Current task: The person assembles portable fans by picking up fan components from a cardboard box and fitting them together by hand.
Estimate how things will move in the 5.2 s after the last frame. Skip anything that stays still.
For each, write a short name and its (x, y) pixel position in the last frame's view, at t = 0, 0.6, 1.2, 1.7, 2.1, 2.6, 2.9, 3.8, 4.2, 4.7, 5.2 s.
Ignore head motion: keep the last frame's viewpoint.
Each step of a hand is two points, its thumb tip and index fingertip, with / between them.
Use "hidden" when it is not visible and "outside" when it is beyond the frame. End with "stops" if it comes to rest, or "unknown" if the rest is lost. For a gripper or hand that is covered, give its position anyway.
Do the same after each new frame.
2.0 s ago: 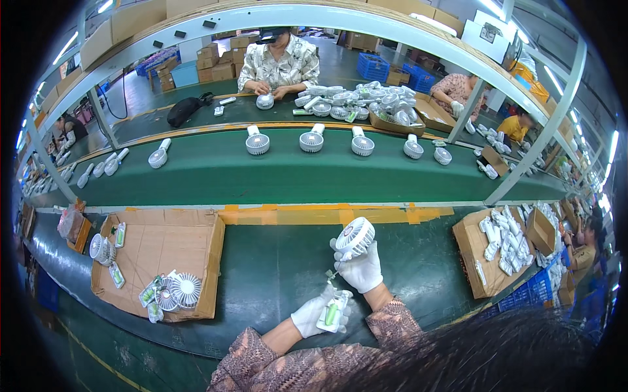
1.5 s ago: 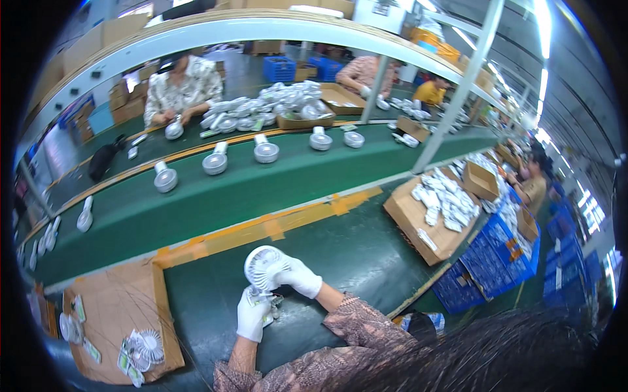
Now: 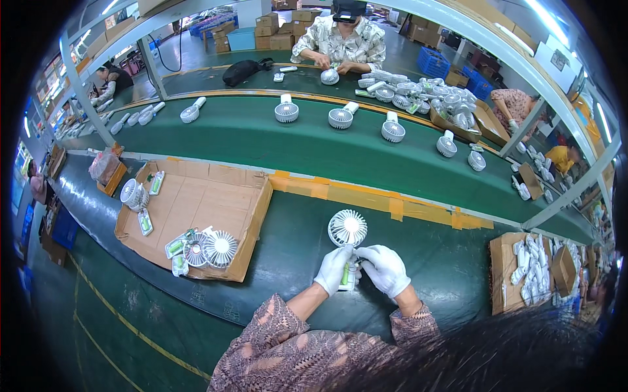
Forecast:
white handheld fan with green battery: (347, 229) (348, 230) (351, 231) (353, 231) (354, 230) (345, 230) (339, 227) (339, 227) (365, 232) (374, 236) (380, 236)
left hand: (349, 246)/(357, 253) (346, 244)/(358, 250) (348, 242)/(360, 252) (339, 236)/(361, 250) (335, 236)/(361, 248) (351, 248)/(359, 249) (346, 245)/(354, 247) (341, 246)/(348, 247) (357, 252)/(363, 255) (369, 253)/(379, 251) (376, 252)/(383, 259)
right hand: (367, 264)/(359, 253) (360, 263)/(357, 253) (363, 257)/(357, 249) (353, 260)/(349, 255) (356, 267)/(347, 264) (354, 271)/(346, 269) (365, 263)/(357, 260) (345, 277)/(340, 273) (347, 277)/(345, 272) (370, 269)/(371, 261) (354, 285)/(354, 277)

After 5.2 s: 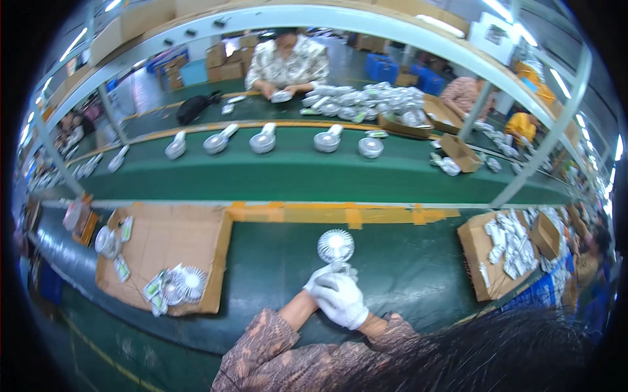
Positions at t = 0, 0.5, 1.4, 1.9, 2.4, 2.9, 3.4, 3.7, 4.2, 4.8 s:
white handheld fan with green battery: (336, 247) (329, 243) (299, 241) (304, 239) (304, 239) (305, 240) (302, 242) (299, 245) (306, 241) (303, 239)
small open cardboard box: (460, 154) (460, 154) (460, 154) (460, 154) (460, 154) (460, 154) (460, 154) (420, 139) (426, 171) (423, 241)
left hand: (337, 262)/(345, 268) (331, 255)/(347, 264) (313, 255)/(321, 253) (313, 256)/(323, 254) (314, 256)/(324, 254) (313, 255)/(322, 254) (310, 259)/(320, 258) (312, 265)/(322, 263) (314, 260)/(324, 258) (309, 256)/(321, 256)
right hand: (317, 298)/(314, 290) (314, 302)/(312, 296) (327, 263)/(325, 257) (335, 212)/(333, 209) (327, 214)/(326, 211) (328, 216)/(327, 212) (419, 174)/(427, 163) (422, 160)/(433, 149) (437, 201)/(439, 194) (438, 259)/(445, 244)

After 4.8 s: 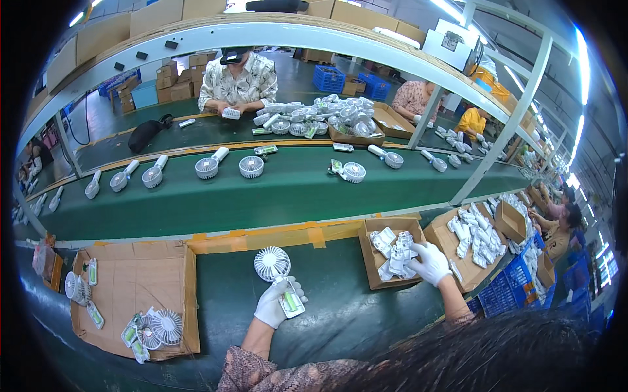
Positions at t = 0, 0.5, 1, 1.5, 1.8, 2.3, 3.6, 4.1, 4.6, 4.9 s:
bunch of white plastic handle covers: hidden (384, 239) (395, 228) (378, 223) (375, 237) (386, 244) (358, 221) (242, 201) (181, 181) (181, 181)
left hand: (281, 281)/(292, 279) (282, 282)/(291, 280) (286, 281)/(294, 279) (285, 282)/(293, 280) (285, 282)/(294, 279) (286, 282)/(294, 280) (287, 282)/(294, 280) (294, 283)/(300, 283) stops
right hand: (409, 265)/(413, 249) (388, 248)/(385, 234) (395, 232)/(394, 225) (395, 225)/(396, 220) (392, 241)/(390, 229) (396, 243)/(393, 236) (377, 222)/(373, 209) (259, 191)/(258, 189) (314, 206)/(314, 196) (393, 261)/(388, 246)

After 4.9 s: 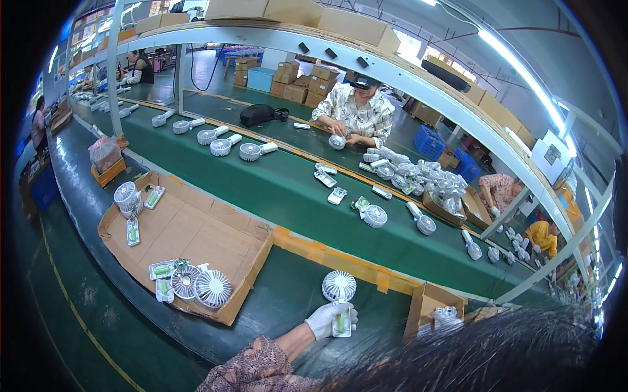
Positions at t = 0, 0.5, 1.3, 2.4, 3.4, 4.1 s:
white handheld fan with green battery: (339, 288) (334, 286) (335, 286) (329, 282) (317, 274) (321, 275)
bunch of white plastic handle covers: (446, 317) (435, 315) (399, 311) hidden hidden hidden
white plastic handle cover: hidden hidden (386, 304) (359, 303) (355, 309) (340, 305)
left hand: (346, 306)/(352, 307) (344, 304)/(348, 305) (344, 303)/(348, 304) (338, 299)/(344, 299) (321, 284)/(330, 291) (316, 281)/(335, 284)
right hand: (428, 329)/(430, 314) (439, 313)/(439, 309) (386, 312)/(390, 310) (355, 320)/(364, 306) (352, 324)/(360, 312) (337, 320)/(350, 304)

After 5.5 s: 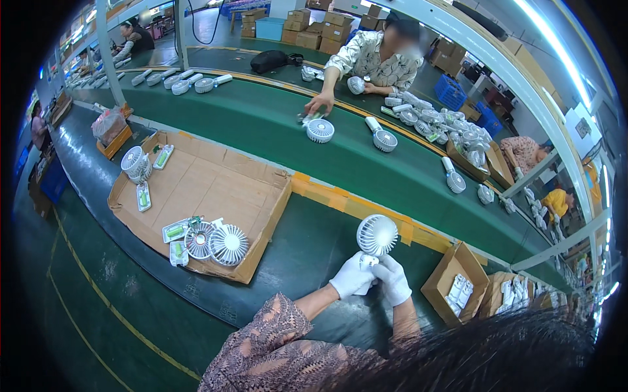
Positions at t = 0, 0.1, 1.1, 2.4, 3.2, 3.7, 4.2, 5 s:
white handheld fan with green battery: (377, 236) (379, 236) (383, 282) (381, 127) stops
white handheld fan with green battery: (228, 244) (228, 244) (228, 244) (226, 240) (380, 282) (406, 250) (380, 255) (384, 261)
white plastic handle cover: (367, 268) (368, 267) (368, 249) (368, 110) stops
left hand: (378, 271)/(377, 257) (376, 275)/(377, 257) (356, 254)/(361, 238) (231, 244)/(228, 217) (364, 266)/(374, 272) (373, 283)/(387, 292) (365, 278)/(379, 285) (376, 282)/(379, 276)
right hand: (373, 266)/(371, 254) (370, 269)/(369, 254) (386, 273)/(374, 272) (383, 225)/(387, 217) (375, 296)/(383, 259) (422, 260)/(413, 234) (379, 275)/(402, 242) (389, 278)/(397, 247)

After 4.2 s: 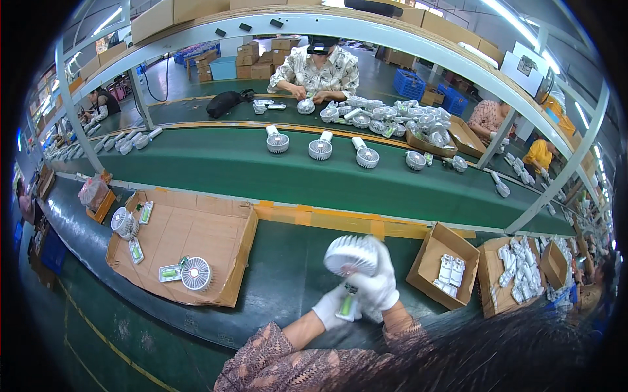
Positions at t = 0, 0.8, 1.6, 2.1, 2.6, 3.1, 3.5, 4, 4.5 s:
white handheld fan with green battery: (352, 257) (357, 262) (331, 255) (333, 256) (328, 253) (331, 254) stops
left hand: (347, 282)/(363, 286) (354, 283)/(357, 277) (330, 266)/(342, 276) (336, 271)/(346, 278) (336, 275)/(341, 272) (328, 267)/(344, 275) (326, 267)/(345, 276) (317, 263)/(345, 273) (318, 263)/(347, 274)
right hand: (349, 276)/(366, 240) (361, 276)/(365, 245) (354, 283)/(352, 264) (348, 284)/(340, 276) (346, 282)/(340, 274) (346, 279)/(339, 270) (344, 279)/(337, 272) (342, 286)/(331, 277) (344, 291)/(339, 287)

